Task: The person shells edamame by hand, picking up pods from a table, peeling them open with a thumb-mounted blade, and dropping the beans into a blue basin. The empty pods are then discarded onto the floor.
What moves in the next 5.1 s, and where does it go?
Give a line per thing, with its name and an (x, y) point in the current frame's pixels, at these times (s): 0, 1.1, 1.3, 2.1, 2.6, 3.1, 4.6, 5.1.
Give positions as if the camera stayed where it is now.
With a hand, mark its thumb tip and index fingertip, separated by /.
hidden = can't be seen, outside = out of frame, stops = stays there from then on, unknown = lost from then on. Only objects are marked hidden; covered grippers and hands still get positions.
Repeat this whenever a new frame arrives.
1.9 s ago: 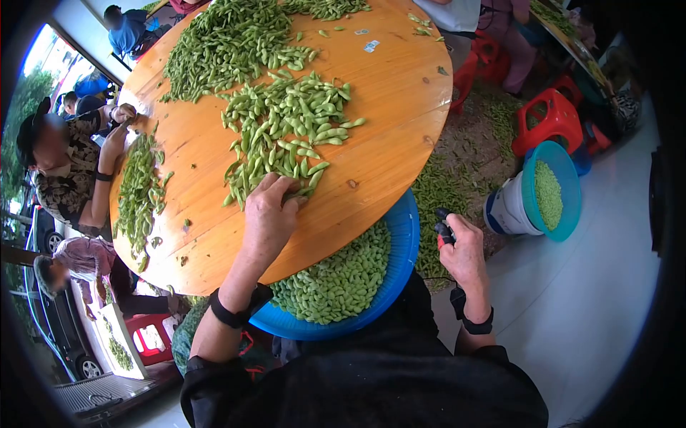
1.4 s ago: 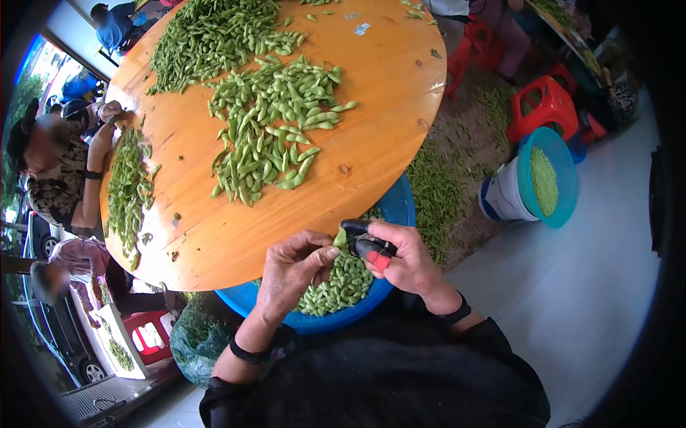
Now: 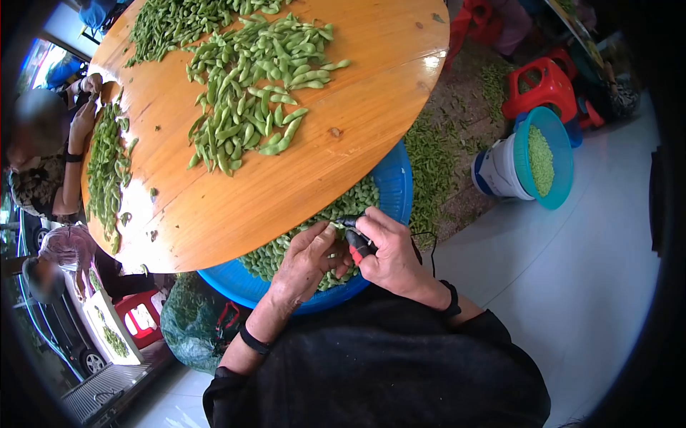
green edamame pod: (271, 150) (281, 158) (332, 206) (348, 233) (351, 242) (350, 237) hidden hidden
green edamame pod: (290, 132) (290, 132) (290, 132) (290, 132) (290, 132) (290, 132) (290, 132) (320, 143)
left hand: (332, 225)/(348, 232) (275, 175)/(267, 164) (324, 222)/(317, 212) (341, 244)/(331, 223) (349, 242)/(340, 235) (358, 244)/(349, 231) (288, 163)/(288, 151) (307, 153)/(306, 142)
right hand: (364, 248)/(359, 239) (414, 208)/(405, 188) (358, 230)/(356, 225) (371, 238)/(371, 241) (372, 251)/(372, 241) (378, 253)/(377, 245) (460, 199)/(457, 181) (403, 207)/(391, 187)

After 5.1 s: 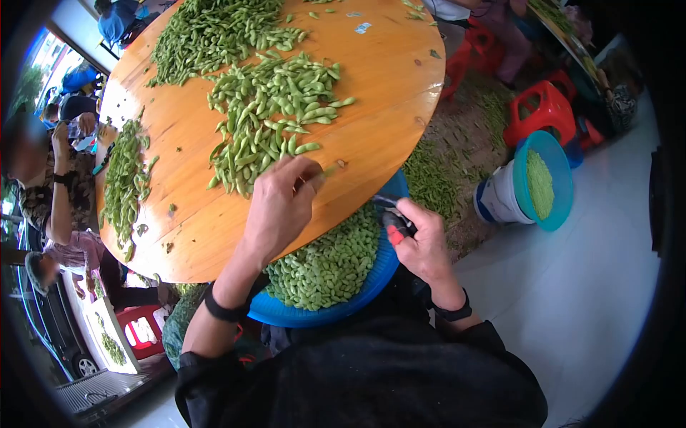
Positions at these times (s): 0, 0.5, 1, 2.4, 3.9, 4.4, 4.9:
green edamame pod: (327, 172) (346, 233) (354, 245) (427, 187) hidden hidden hidden
short green edamame pod: hidden (287, 168) (287, 168) (287, 168) (344, 255) (332, 264) hidden
left hand: (316, 180)/(315, 171) (333, 242)/(332, 237) (341, 251)/(345, 249) (320, 262)/(333, 257) (342, 259)/(337, 264) (322, 269)/(318, 269) (343, 259)/(346, 253)
right hand: (400, 229)/(388, 212) (369, 244)/(354, 243) (379, 249)/(364, 243) (441, 217)/(438, 196) (366, 267)/(359, 259) (359, 269)/(348, 255) (356, 250)/(357, 238)

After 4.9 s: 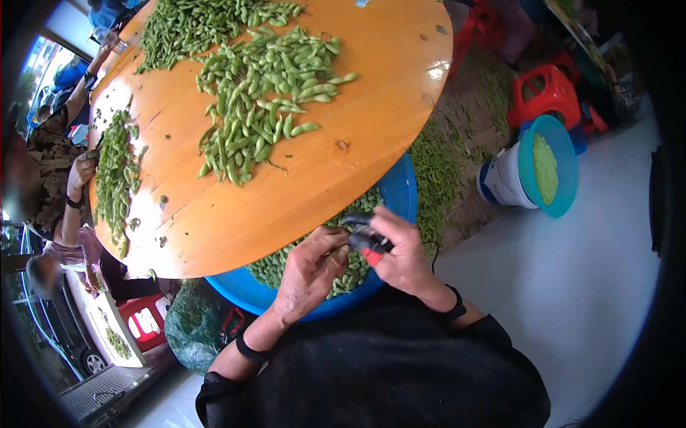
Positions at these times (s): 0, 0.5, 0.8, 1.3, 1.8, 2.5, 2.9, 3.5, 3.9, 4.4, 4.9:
green edamame pod: (304, 128) (304, 129) (358, 190) (342, 228) (349, 241) (337, 239) (336, 240) (342, 239) hidden hidden hidden
bunch of green edamame pods: (229, 156) (229, 156) (229, 156) (229, 156) (229, 156) (229, 156) (229, 156) (229, 156) (229, 156) (291, 165) (292, 170)
left hand: (345, 251)/(349, 243) (296, 131)/(297, 121) (348, 201)/(348, 193) (336, 238)/(326, 232) (354, 250)/(349, 233) (337, 240)/(350, 227) (334, 247)/(350, 223) (338, 247)/(355, 239) (225, 187)/(223, 170) (275, 196)/(270, 166) (219, 188)/(216, 177)
right hand: (360, 241)/(361, 228) (459, 187)/(464, 177) (381, 228)/(379, 229) (375, 242)/(364, 246) (373, 259)/(372, 250) (361, 261)/(359, 250) (362, 260)/(355, 245) (366, 250)/(364, 243) (463, 201)/(463, 188) (446, 206)/(440, 184) (429, 214)/(428, 203)

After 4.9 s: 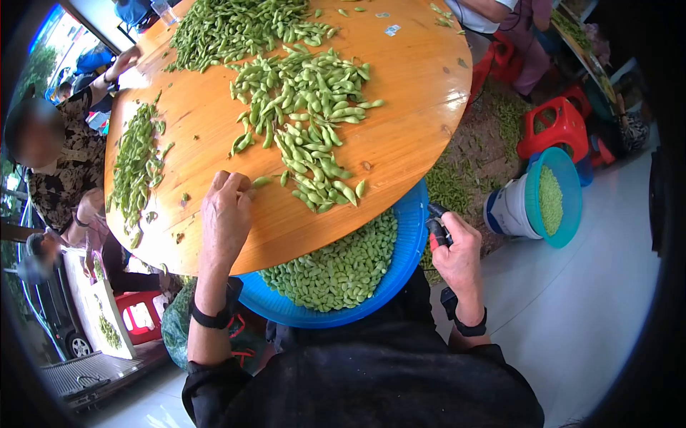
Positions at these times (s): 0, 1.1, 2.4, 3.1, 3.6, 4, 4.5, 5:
small green edamame pod: (260, 182) (360, 259) (203, 204) stops
green edamame pod: (360, 188) (360, 188) (362, 185) (380, 228) (367, 252) hidden hidden hidden
left hand: (245, 193)/(244, 183) (354, 265)/(349, 267) (360, 197)/(357, 181) (373, 234)/(367, 232) (360, 245)/(362, 266) (323, 270)/(323, 280) (312, 231)/(319, 216) (346, 197)/(354, 177)
right hand: (441, 235)/(440, 225) (374, 269)/(366, 263) (423, 251)/(417, 236) (403, 253)/(396, 254) (386, 262)/(377, 247) (359, 278)/(349, 263) (390, 262)/(388, 257) (396, 255)/(397, 250)

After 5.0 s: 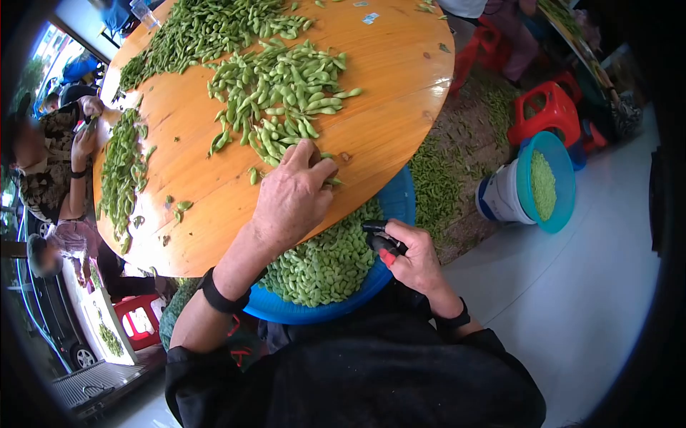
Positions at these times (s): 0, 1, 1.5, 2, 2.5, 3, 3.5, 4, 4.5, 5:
green edamame pod: (332, 181) (344, 237) (346, 238) (348, 249) (358, 246) (360, 265) (355, 271) (355, 266) (354, 268) (346, 265)
left hand: (323, 191)/(331, 169) (337, 250)/(330, 248) (336, 244)/(333, 247) (339, 254)/(332, 244) (355, 259)/(350, 240) (365, 272)/(361, 277) (352, 258)/(351, 275) (359, 266)/(353, 272) (361, 278)/(351, 277) (343, 255)/(356, 268)
right hand: (379, 247)/(380, 242) (367, 253)/(354, 252) (368, 257)/(367, 263) (364, 264)/(357, 264) (376, 260)/(373, 247) (372, 259)/(358, 242) (365, 257)/(348, 242) (363, 254)/(348, 243) (364, 262)/(347, 245) (363, 255)/(350, 242)

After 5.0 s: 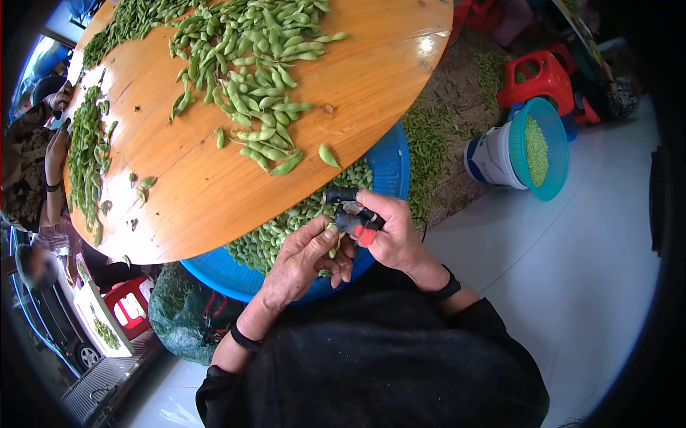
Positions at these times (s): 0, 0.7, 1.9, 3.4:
green edamame pod: (334, 238) (406, 196) hidden hidden
green edamame pod: (328, 155) (328, 155) (333, 219) hidden
left hand: (330, 227)/(346, 241) (333, 245)/(356, 224) (332, 228)/(316, 218) (211, 202)/(214, 186)
right hand: (354, 224)/(337, 210) (420, 184)/(416, 158) (357, 235)/(341, 229) (400, 217)/(379, 183)

